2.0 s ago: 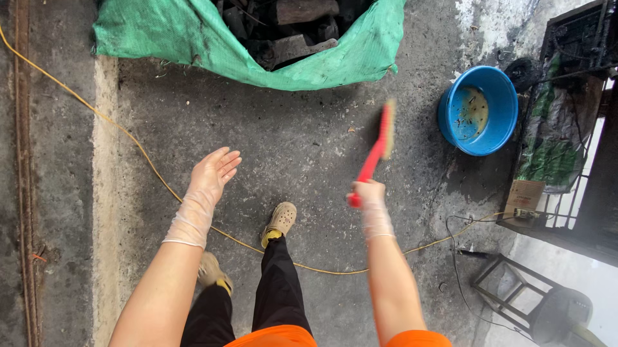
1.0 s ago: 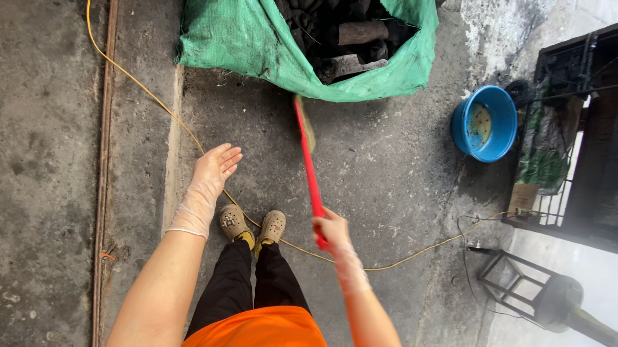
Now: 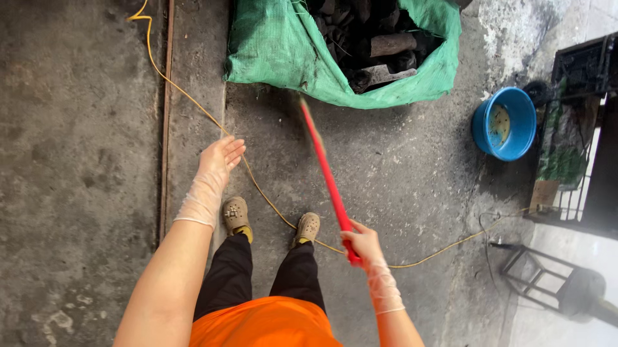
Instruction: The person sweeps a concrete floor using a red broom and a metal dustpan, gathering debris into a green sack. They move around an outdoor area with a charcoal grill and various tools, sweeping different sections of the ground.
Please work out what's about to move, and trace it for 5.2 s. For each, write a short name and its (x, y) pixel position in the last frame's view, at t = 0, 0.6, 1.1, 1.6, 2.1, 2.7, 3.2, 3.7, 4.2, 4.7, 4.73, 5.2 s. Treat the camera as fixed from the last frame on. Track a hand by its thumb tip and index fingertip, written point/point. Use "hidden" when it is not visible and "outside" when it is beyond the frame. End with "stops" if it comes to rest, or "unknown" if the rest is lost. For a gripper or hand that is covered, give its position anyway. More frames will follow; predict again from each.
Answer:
red broom: (327, 173) (256, 147) (257, 145) (301, 178) (405, 309) (423, 311) (425, 226) (509, 204) (589, 138) outside outside outside
left hand: (228, 137)/(234, 138) (189, 126)/(200, 126) (209, 131)/(220, 131) (287, 152)/(288, 153) (411, 286)/(405, 280) (401, 260)/(400, 258) (341, 151)/(345, 150) (465, 137)/(462, 139) (544, 98)/(537, 101) (589, 38)/(582, 43) (593, 32)/(586, 37) outside
right hand: (340, 233)/(345, 219) (251, 188)/(253, 183) (252, 169)/(250, 172) (291, 210)/(285, 210) (377, 332)/(374, 325) (417, 333)/(415, 338) (424, 257)/(419, 262) (493, 233)/(489, 226) (583, 176)/(571, 167) outside outside outside/(612, 51)

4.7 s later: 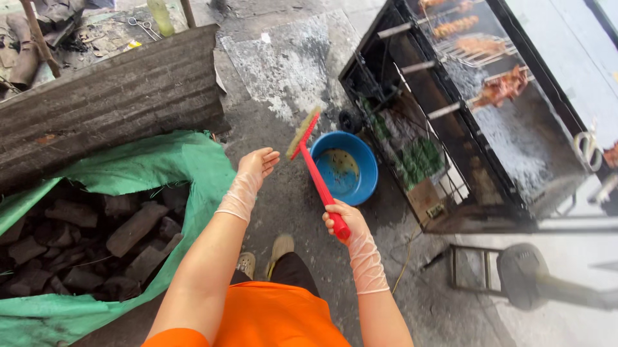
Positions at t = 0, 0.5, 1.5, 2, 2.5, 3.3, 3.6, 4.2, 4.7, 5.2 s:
red broom: (314, 172) (318, 92) (297, 20) (282, 16) (275, 19) (273, 7) (253, 1) outside outside outside
metal shovel with wooden handle (dustpan): (188, 13) (188, 13) (188, 13) (188, 13) (195, 17) outside outside outside outside outside
left hand: (266, 149)/(271, 149) (244, 58)/(249, 59) outside outside (177, 5)/(170, 4) outside outside outside outside outside
right hand: (328, 205)/(325, 197) (323, 117)/(324, 122) (294, 49)/(296, 50) (286, 36)/(286, 38) (282, 35)/(284, 40) (289, 20)/(288, 21) (285, 15)/(280, 20) outside/(304, 1) (316, 6)/(318, 10) outside

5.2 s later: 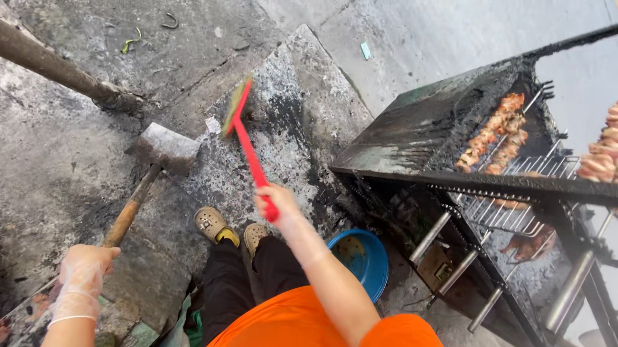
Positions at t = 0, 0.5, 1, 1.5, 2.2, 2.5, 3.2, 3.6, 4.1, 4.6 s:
red broom: (248, 149) (296, 121) (382, 51) (289, 59) (217, 115) (221, 147) (208, 113) (244, 76) (192, 41) (352, 24)
metal shovel with wooden handle (dustpan): (143, 187) (139, 169) (134, 153) (128, 137) (78, 197) (49, 217) (67, 213) (88, 188) (138, 134) (120, 57)
left hand: (119, 249)/(102, 266) (105, 250)/(83, 250) unknown
right hand: (257, 191)/(259, 187) (285, 153)/(288, 149) (365, 97)/(367, 93) (300, 119)/(301, 105) (265, 175)/(262, 157) (285, 146)/(278, 139) (254, 101)/(249, 94) (281, 121)/(280, 110) (242, 76)/(240, 76) (343, 53)/(346, 53)

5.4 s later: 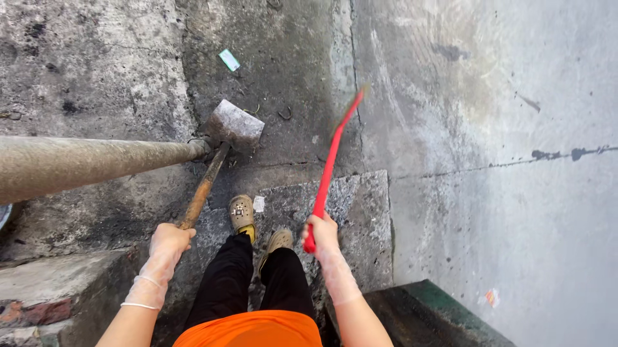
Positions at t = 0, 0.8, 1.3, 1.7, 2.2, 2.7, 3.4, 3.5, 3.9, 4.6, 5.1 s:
red broom: (329, 166) (397, 85) (313, 4) outside outside outside outside outside outside outside outside
metal shovel with wooden handle (dustpan): (211, 173) (237, 161) (237, 141) (234, 124) (294, 132) (357, 138) (354, 122) (352, 113) (339, 84) (288, 84) (237, 80)
left hand: (193, 233)/(185, 239) (243, 213)/(237, 218) (241, 192)/(234, 199) (248, 171)/(243, 176) (350, 167)/(347, 177) (417, 140)/(420, 144) (401, 109)/(404, 114) (398, 103)/(401, 107) (392, 78)/(395, 83) (350, 93)/(357, 99) (304, 99)/(307, 105)
right hand: (305, 217)/(309, 210) (381, 121)/(382, 121) (366, 48)/(355, 42) outside outside outside outside outside outside outside outside

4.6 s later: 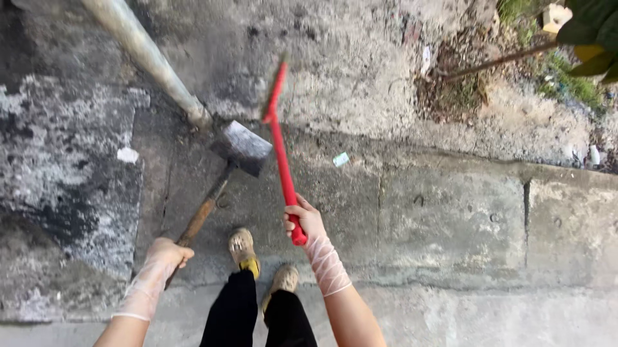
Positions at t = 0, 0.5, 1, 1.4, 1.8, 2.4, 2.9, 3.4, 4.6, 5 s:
red broom: (280, 149) (317, 122) (272, 24) outside (325, 13) (341, 20) (353, 28) outside outside outside
metal shovel with wooden handle (dustpan): (214, 193) (220, 144) (224, 82) (230, 59) (236, 52) (241, 31) outside outside outside outside
left hand: (189, 256)/(181, 263) (186, 202)/(179, 203) (192, 126)/(184, 130) (197, 101)/(190, 104) (196, 88)/(187, 90) (194, 49)/(181, 47) (218, 16)/(212, 17) outside outside outside
right hand: (289, 208)/(294, 193) (309, 161)/(312, 154) (290, 63)/(288, 68) (286, 14)/(285, 18) (314, 47)/(313, 46) (327, 54)/(324, 56) (337, 56)/(336, 60) outside outside outside

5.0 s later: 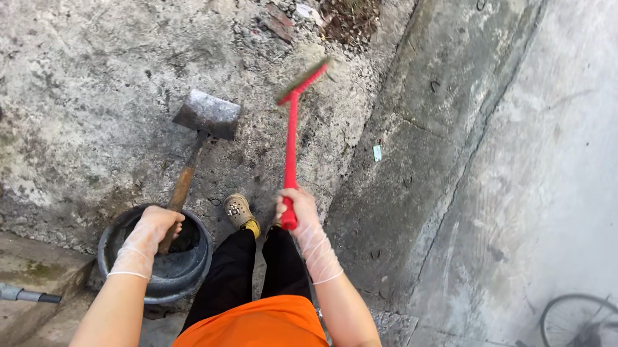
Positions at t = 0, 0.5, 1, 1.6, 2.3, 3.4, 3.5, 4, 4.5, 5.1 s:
red broom: (292, 140) (351, 171) (304, 193) (356, 202) (391, 174) (395, 177) (399, 188) (405, 144) (402, 176) (425, 170)
metal shovel with wooden handle (dustpan): (190, 166) (207, 167) (230, 147) (280, 157) (297, 144) (332, 110) (334, 107) (339, 104) (355, 85) (353, 89)
left hand: (184, 218)/(180, 223) (206, 211)/(199, 216) (226, 218)/(218, 219) (258, 217)/(251, 216) (267, 204)/(258, 200) (288, 134)/(279, 129) (288, 130)/(279, 124) (297, 124)/(288, 117) (312, 109)/(304, 105) (317, 130)/(311, 127)
right hand: (286, 189)/(286, 189) (361, 227)/(359, 211) (338, 235)/(329, 224) (392, 256)/(386, 240) (399, 212)/(393, 206) (380, 189)/(377, 194) (383, 207)/(380, 210) (399, 151)/(396, 155) (403, 230)/(399, 221) (447, 222)/(435, 213)

